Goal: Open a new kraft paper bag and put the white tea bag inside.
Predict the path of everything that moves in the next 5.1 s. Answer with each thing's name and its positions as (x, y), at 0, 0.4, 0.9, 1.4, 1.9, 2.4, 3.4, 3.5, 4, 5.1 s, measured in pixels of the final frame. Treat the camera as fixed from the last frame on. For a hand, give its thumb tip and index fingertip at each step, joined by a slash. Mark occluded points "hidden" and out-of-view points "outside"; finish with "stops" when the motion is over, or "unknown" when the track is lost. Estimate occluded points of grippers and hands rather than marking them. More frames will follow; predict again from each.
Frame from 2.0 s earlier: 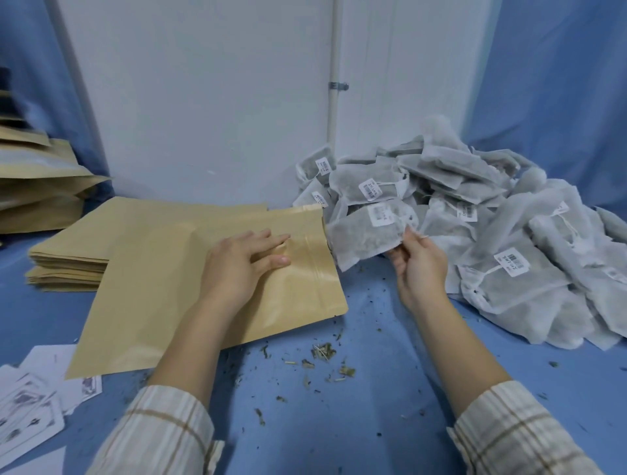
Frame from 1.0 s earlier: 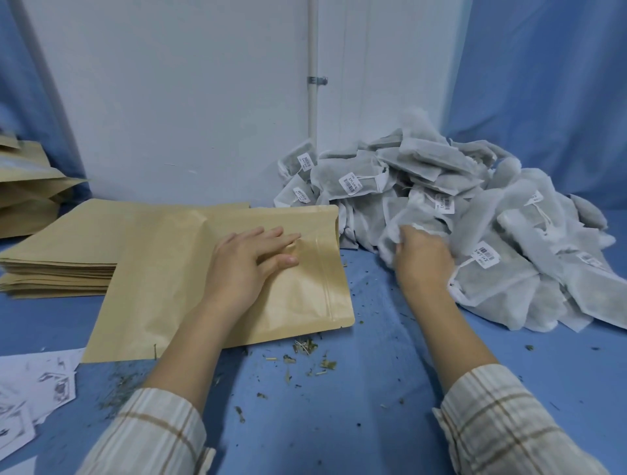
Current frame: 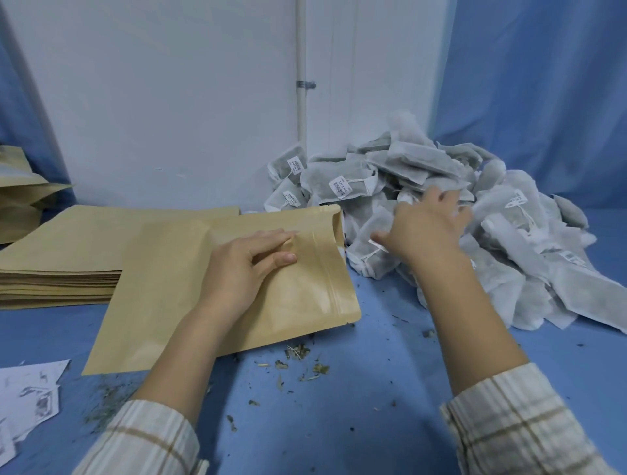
kraft paper bag with window: (223, 286) (223, 289) (221, 284) (258, 280) (203, 285) (204, 288) (226, 292) (233, 294) (228, 294) (256, 276)
white tea bag: (425, 224) (393, 230) (348, 239) hidden hidden hidden hidden hidden hidden hidden
white tea bag: (370, 247) (370, 247) (370, 247) (370, 247) (380, 240) (347, 238) hidden hidden hidden hidden
white tea bag: (485, 271) (485, 271) (485, 271) (485, 271) (485, 271) (485, 271) (485, 271) (485, 271) (399, 234) hidden
left hand: (297, 254)/(303, 231) (295, 257)/(300, 230) (287, 246)/(289, 226) (326, 260)/(335, 232) (277, 243)/(280, 222) (271, 246)/(274, 222) (305, 259)/(314, 237) (312, 261)/(323, 237) (306, 257)/(312, 236) (331, 245)/(341, 221)
right hand: (378, 228)/(401, 212) (414, 241)/(409, 237) (353, 249)/(340, 235) unknown

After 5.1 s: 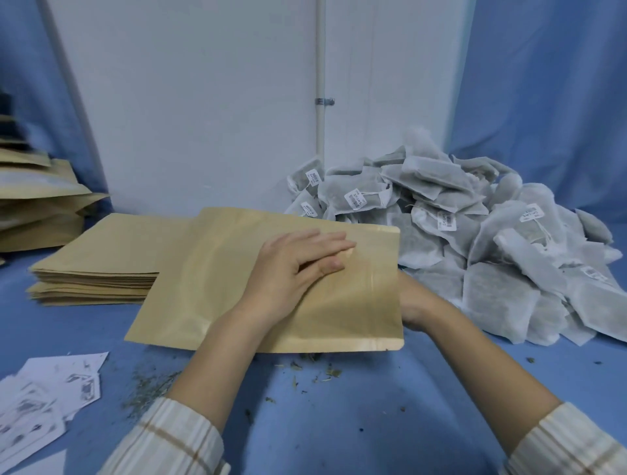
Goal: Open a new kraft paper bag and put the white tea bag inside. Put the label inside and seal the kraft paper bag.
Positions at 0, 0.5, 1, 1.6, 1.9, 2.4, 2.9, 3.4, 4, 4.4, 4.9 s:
kraft paper bag with window: (274, 282) outside outside outside outside outside outside outside hidden hidden hidden
white printed label: hidden hidden hidden (1, 433) (1, 433) (42, 413) outside hidden hidden hidden hidden
left hand: (344, 254)/(354, 232) (65, 278)/(100, 230) outside outside outside outside outside outside unknown
right hand: (346, 291)/(333, 275) (123, 307)/(103, 280) outside outside/(4, 422) outside (48, 383)/(49, 381) outside outside outside unknown

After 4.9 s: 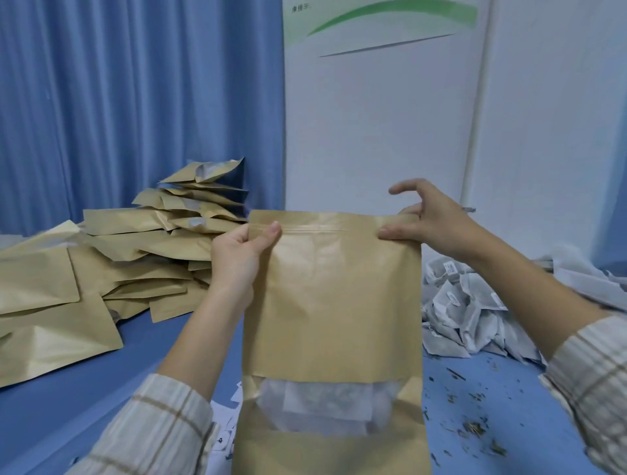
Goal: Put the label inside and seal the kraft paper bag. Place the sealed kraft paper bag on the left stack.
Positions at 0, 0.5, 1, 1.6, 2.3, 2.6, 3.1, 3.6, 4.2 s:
kraft paper bag with window: (333, 343) (352, 345) (364, 346) (342, 338) (324, 319) (307, 336) (181, 263) (6, 263) (6, 263)
left hand: (280, 225)/(279, 246) (304, 235)/(299, 256) (312, 237)/(299, 263) (279, 232)/(274, 253) (260, 262)/(257, 276) (255, 337)/(262, 340) (158, 324)/(200, 329) (119, 304)/(141, 302) (279, 327)/(295, 330)
right hand: (377, 232)/(385, 198) (331, 251)/(346, 249) (314, 251)/(338, 250) (348, 225)/(399, 240) (370, 294)/(364, 291) (348, 311)/(341, 312) (209, 274)/(211, 270) (122, 237)/(123, 258) (333, 335)/(348, 314)

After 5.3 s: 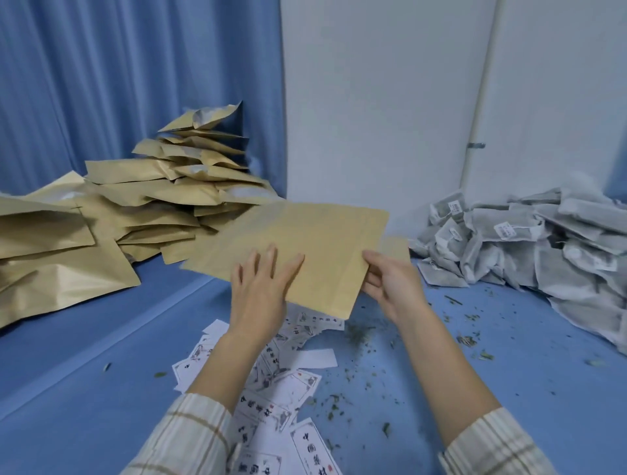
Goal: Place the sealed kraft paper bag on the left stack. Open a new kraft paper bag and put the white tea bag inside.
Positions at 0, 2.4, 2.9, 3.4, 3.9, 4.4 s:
kraft paper bag with window: (294, 253) (375, 283) (374, 285) (403, 286) (424, 302) (417, 296)
left hand: (267, 295)/(297, 250) (415, 329)/(422, 325) (459, 304)/(463, 256) (525, 301)/(522, 270) (553, 322)/(546, 284) (537, 306)/(535, 268)
right hand: (360, 254)/(353, 254) (419, 303)/(413, 288) unknown

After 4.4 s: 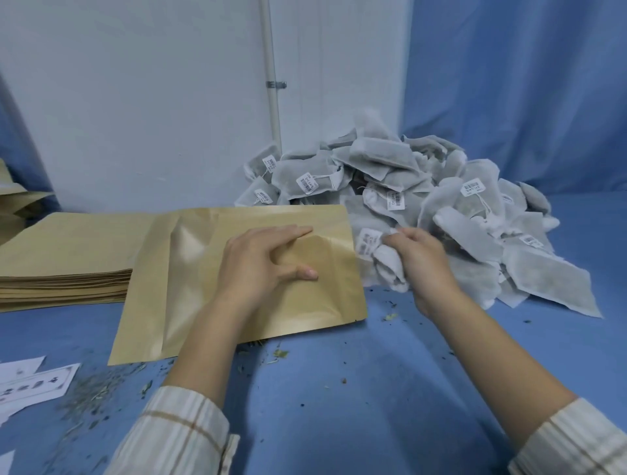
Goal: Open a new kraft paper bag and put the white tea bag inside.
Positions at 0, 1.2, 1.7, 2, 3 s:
kraft paper bag with window: (240, 279) (248, 265) (285, 275) (257, 250) (273, 266)
white tea bag: (367, 215) (399, 241) hidden hidden hidden
left hand: (321, 274)/(315, 226) (325, 273)/(322, 223) (356, 288)/(360, 238) (332, 251)/(328, 210) (347, 280)/(348, 235)
right hand: (380, 240)/(376, 236) (435, 247)/(423, 241) (341, 275)/(339, 259) (381, 257)/(381, 245) (345, 255)/(343, 252)

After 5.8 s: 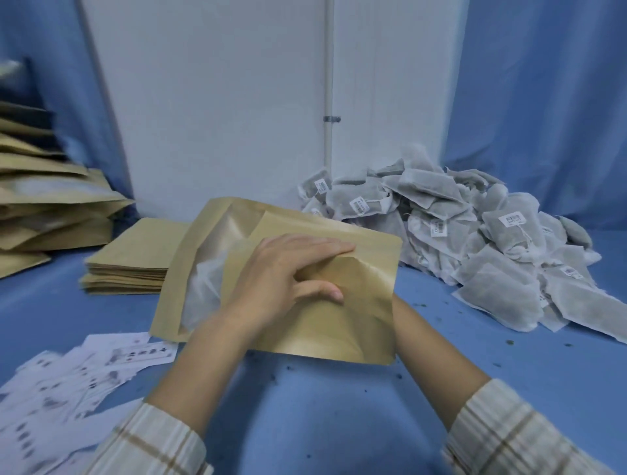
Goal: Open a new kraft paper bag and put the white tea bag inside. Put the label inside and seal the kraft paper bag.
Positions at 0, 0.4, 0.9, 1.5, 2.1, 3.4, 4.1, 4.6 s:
kraft paper bag with window: (279, 282) outside outside outside outside outside (100, 289) (103, 287)
left hand: (349, 295)/(353, 246) (108, 348)/(123, 289) outside outside/(6, 322) outside outside outside outside

